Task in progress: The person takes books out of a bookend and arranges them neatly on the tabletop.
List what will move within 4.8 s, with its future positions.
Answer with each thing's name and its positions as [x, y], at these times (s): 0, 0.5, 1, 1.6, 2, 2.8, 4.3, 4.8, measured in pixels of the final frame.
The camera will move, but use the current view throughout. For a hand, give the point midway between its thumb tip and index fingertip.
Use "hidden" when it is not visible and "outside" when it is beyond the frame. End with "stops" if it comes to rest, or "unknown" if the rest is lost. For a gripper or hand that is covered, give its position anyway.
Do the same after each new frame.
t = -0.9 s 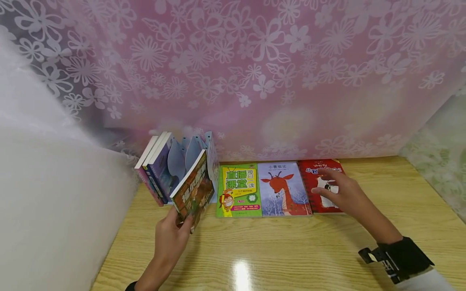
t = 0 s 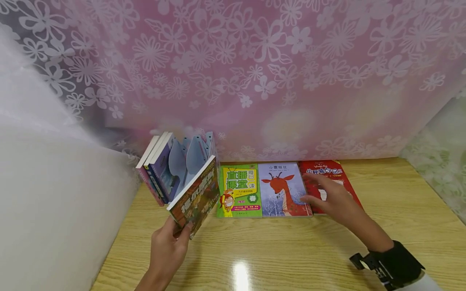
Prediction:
brown Sherlock Holmes book: [196, 197] [206, 199] [217, 200] [231, 201] [241, 204] [247, 210] [286, 198] [312, 197]
left hand: [193, 216] [200, 216] [209, 215] [220, 214] [228, 215] [233, 216] [220, 194] [193, 188]
right hand: [305, 187] [292, 190] [282, 192] [270, 195] [264, 199] [265, 210] [304, 197] [330, 195]

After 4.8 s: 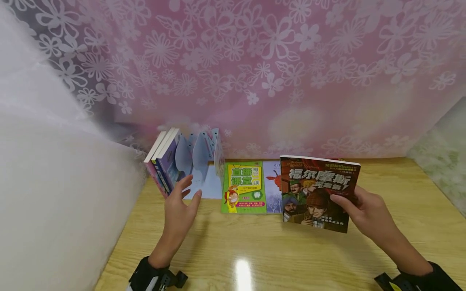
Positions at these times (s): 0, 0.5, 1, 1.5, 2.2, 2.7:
brown Sherlock Holmes book: [317, 195] [341, 192] [358, 193] [377, 192] [396, 183] [400, 179]
left hand: [200, 183] [183, 179] [171, 179] [159, 177] [158, 171] [158, 169]
right hand: [335, 192] [360, 194] [382, 199] [399, 186] [417, 178] [417, 171]

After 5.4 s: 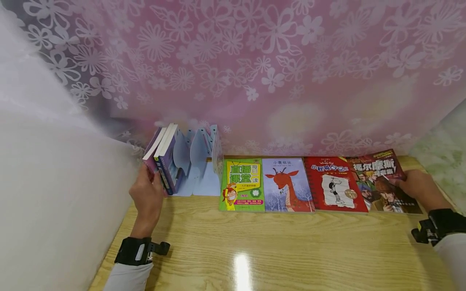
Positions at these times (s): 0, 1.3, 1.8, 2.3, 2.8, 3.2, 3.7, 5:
pink and white book: [154, 160] [150, 168] [149, 170] [149, 175] [147, 181] [141, 187] [138, 193] [181, 197]
left hand: [158, 167] [151, 175] [150, 178] [146, 182] [141, 186] [131, 191] [122, 198] [163, 198]

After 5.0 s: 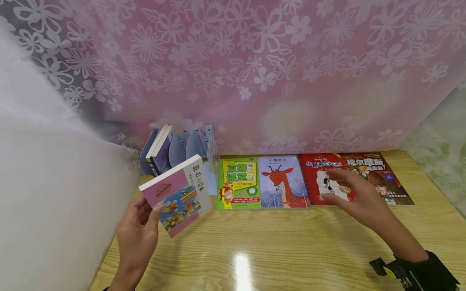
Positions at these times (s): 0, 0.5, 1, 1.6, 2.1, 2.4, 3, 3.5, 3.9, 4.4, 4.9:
pink and white book: [178, 196] [195, 198] [213, 199] [239, 202] [256, 209] [264, 211] [271, 213] [276, 209] [295, 199] [330, 190] [355, 196]
left hand: [160, 198] [179, 200] [195, 201] [220, 202] [237, 206] [244, 207] [251, 206] [254, 200] [245, 189] [209, 174] [179, 168]
right hand: [326, 183] [317, 191] [303, 195] [294, 197] [284, 203] [282, 206] [283, 210] [293, 209] [311, 202] [348, 192] [374, 192]

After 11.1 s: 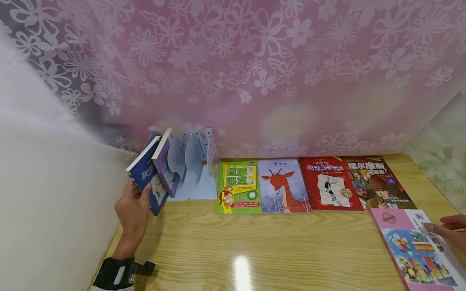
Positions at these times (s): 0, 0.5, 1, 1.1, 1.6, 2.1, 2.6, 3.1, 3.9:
blue Wimpy Kid book: [149, 176] [145, 182] [141, 189] [140, 190] [138, 195] [151, 196] [168, 195] [182, 194] [212, 198]
left hand: [148, 181] [141, 186] [134, 194] [133, 195] [128, 202] [140, 206] [159, 203] [171, 200] [199, 202]

